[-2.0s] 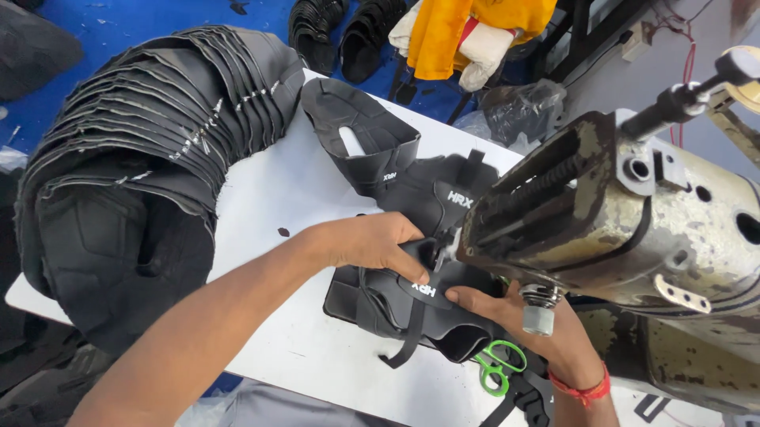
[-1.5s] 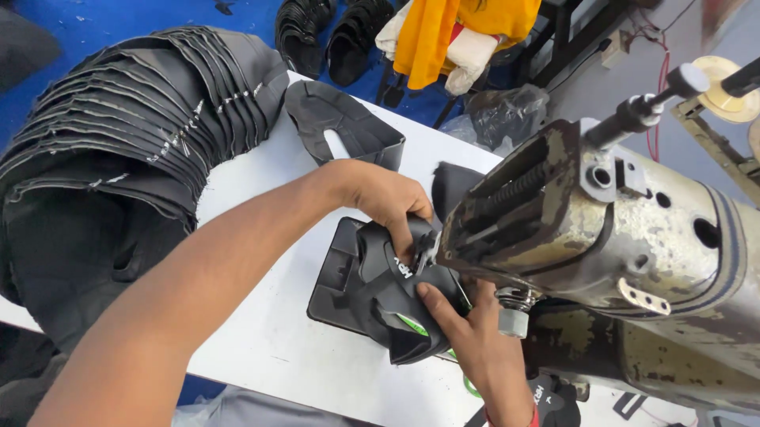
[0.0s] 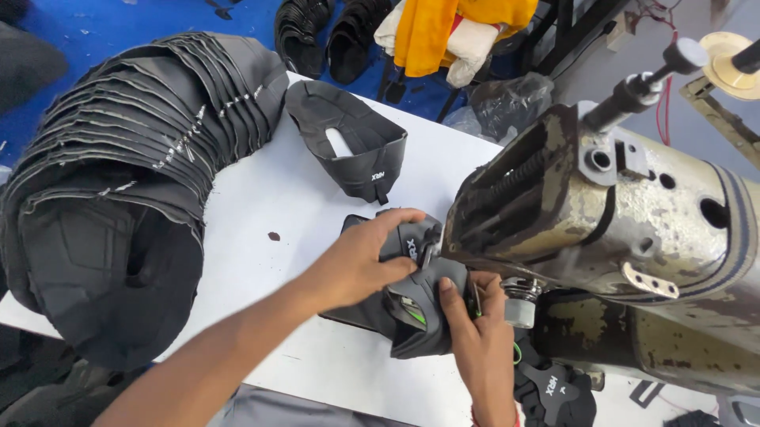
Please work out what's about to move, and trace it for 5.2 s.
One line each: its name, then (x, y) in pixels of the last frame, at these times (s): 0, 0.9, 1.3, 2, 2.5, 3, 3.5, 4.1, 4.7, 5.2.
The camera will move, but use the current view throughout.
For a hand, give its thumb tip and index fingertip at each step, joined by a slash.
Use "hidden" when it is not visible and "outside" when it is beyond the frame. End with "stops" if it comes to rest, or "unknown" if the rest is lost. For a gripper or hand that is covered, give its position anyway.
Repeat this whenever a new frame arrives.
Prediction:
black HRX shoe upper: (422, 285) (414, 276) (415, 278) (414, 274) (412, 271) (410, 310) (399, 313) (399, 313) (386, 326) (376, 325)
black HRX shoe upper: (449, 178) (449, 178) (449, 178) (449, 178) (449, 178) (449, 178) (449, 178) (303, 228) (309, 214) (310, 213)
left hand: (413, 263)/(423, 212) (410, 262)/(396, 221) (404, 260)/(388, 220) (405, 271)/(380, 222) (398, 209)/(390, 202) (390, 285)/(394, 301) (369, 220)/(359, 195) (364, 253)/(364, 235) (356, 264)/(364, 249) (360, 271)/(365, 259)
right hand: (450, 283)/(463, 282) (461, 259)/(456, 241) (461, 257)/(461, 238) (472, 264)/(475, 246) (467, 266)/(475, 245) (566, 303)/(532, 301) (477, 332)/(494, 322) (455, 373)/(482, 357) (378, 291)/(409, 289) (371, 277)/(401, 277)

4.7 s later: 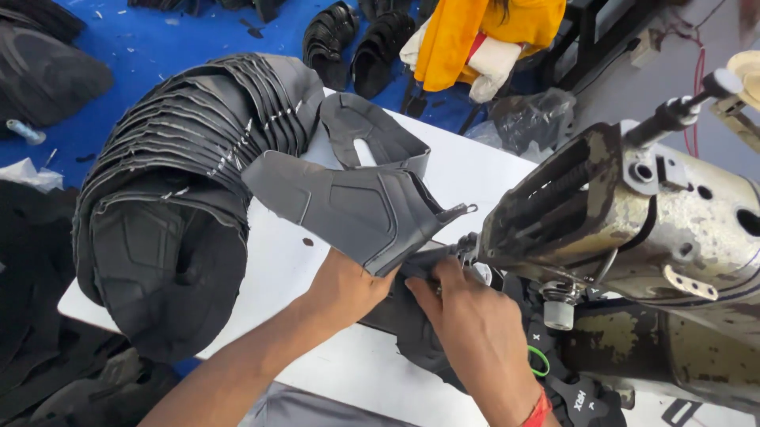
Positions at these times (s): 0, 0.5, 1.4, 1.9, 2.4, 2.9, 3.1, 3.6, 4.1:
black HRX shoe upper: (427, 314) (413, 317) (437, 313) (437, 313) (451, 315) (449, 317) stops
black HRX shoe upper: (350, 211) (348, 212) (416, 60) hidden hidden hidden hidden hidden hidden
small green-handled thread snips: hidden hidden (500, 406) (527, 397) (513, 345) (521, 325) (519, 318) (511, 296) (515, 293)
left hand: (393, 259)/(401, 245) (396, 267)/(402, 254) (364, 213)/(344, 196) (430, 205)/(417, 206) (455, 334)/(456, 294) (456, 321)/(428, 259) (448, 327)/(440, 264) (442, 280)/(430, 274) (446, 291)/(437, 269)
right hand: (417, 283)/(446, 283) (409, 271)/(437, 272) (457, 405)/(484, 388) (505, 379)/(506, 381) (493, 360)/(490, 331) (508, 325)/(503, 307) (522, 306)/(523, 286) (472, 305)/(477, 305) (474, 300)/(481, 300)

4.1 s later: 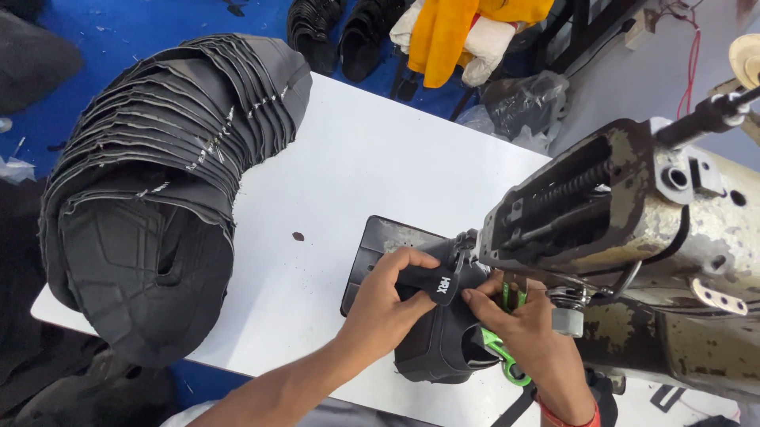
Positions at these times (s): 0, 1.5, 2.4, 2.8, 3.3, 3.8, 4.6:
small green-handled thread snips: (513, 292) (527, 295) (526, 299) (527, 302) (528, 297) (515, 304) (517, 291)
left hand: (442, 292)/(432, 269) (446, 288)/(443, 274) (445, 289)/(443, 277) (444, 291)/(436, 277) (446, 293)/(438, 278) (439, 288)/(432, 266) (443, 272)/(432, 248)
right hand: (471, 300)/(478, 298) (493, 285)/(484, 279) (484, 297)/(480, 288) (494, 292)/(487, 281) (489, 296)/(484, 286) (471, 299)/(482, 271) (480, 277)/(480, 280)

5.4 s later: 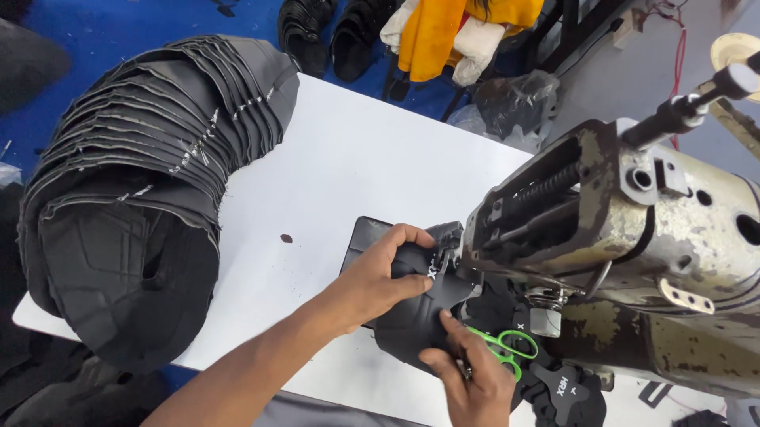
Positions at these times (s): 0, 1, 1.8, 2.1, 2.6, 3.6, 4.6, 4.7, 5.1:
black HRX shoe upper: (425, 299) (425, 301) (423, 298) (430, 293) (423, 285) (430, 282) (423, 275) (423, 279) (407, 281)
small green-handled thread snips: (463, 365) (493, 287) (484, 283) (473, 312) (452, 368) (460, 351) (468, 346) (480, 345) (470, 349)
left hand: (429, 285)/(432, 250) (430, 287)/(430, 247) (429, 283)/(427, 240) (432, 275)/(431, 236) (426, 274)/(438, 230) (428, 269)/(433, 226) (406, 200)/(403, 241) (397, 208)/(401, 245) (424, 379)/(408, 361)
right hand: (429, 349)/(448, 318) (470, 271)/(472, 269) (463, 265)/(458, 272) (476, 269)/(475, 267) (430, 345)/(450, 306) (452, 338)/(457, 296) (452, 333)/(458, 292) (468, 334)/(467, 292) (463, 329)/(455, 293)

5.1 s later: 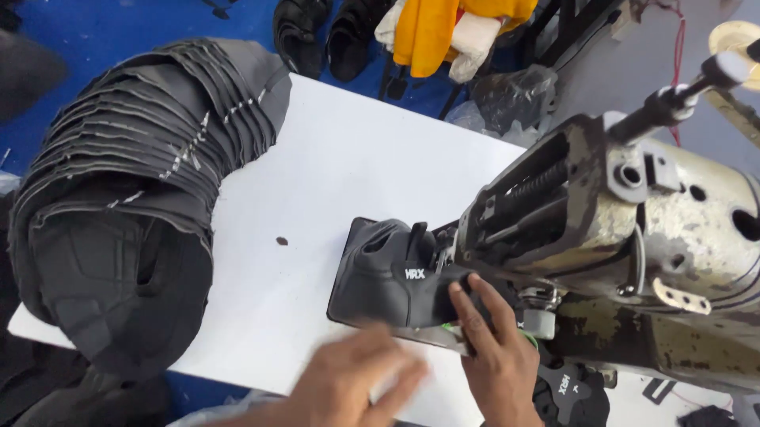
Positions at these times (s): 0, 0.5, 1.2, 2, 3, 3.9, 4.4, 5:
black HRX shoe upper: (404, 279) (408, 290) (406, 281) (423, 260) (419, 257) (422, 225) (430, 224) (434, 219)
small green-handled thread snips: (467, 346) (453, 351) (452, 340) (469, 301) (469, 311) (493, 344) (396, 393) (401, 391)
left hand: (420, 376)/(404, 359) (420, 292)/(413, 244) (409, 280)/(426, 249) (421, 299)/(412, 241) (423, 252)/(447, 227) (445, 229)/(471, 209) (435, 183)/(438, 188) (438, 178)/(421, 192)
right hand: (460, 327)/(452, 290) (455, 321)/(449, 291) (454, 311)/(449, 285) (472, 288)/(460, 261) (482, 287)/(474, 265) (475, 311)/(479, 297) (402, 398)/(392, 369) (402, 396)/(397, 368)

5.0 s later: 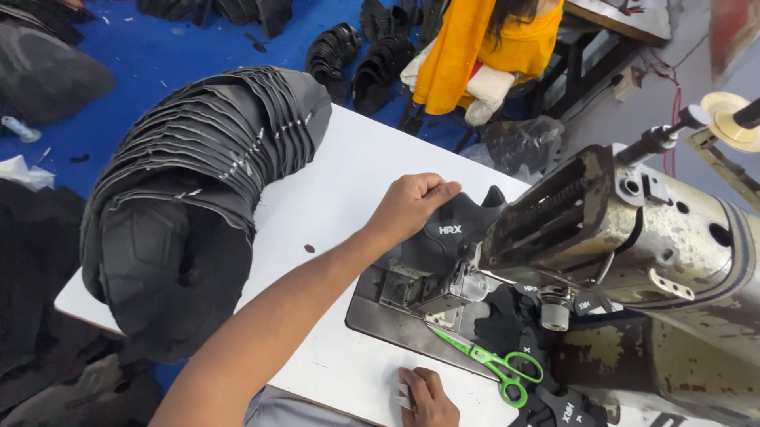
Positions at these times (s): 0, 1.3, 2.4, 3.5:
small green-handled thread snips: (406, 395) (496, 298) (443, 387) (439, 388)
plain black shoe upper: (175, 275) (175, 275) (156, 289) (132, 311)
left hand: (458, 189)/(441, 203) (379, 404)/(365, 400) (203, 207)/(206, 218) (220, 281)/(202, 286)
right hand: (407, 400)/(404, 371) (493, 309)/(504, 293) (425, 384)/(429, 362) (424, 380)/(424, 364)

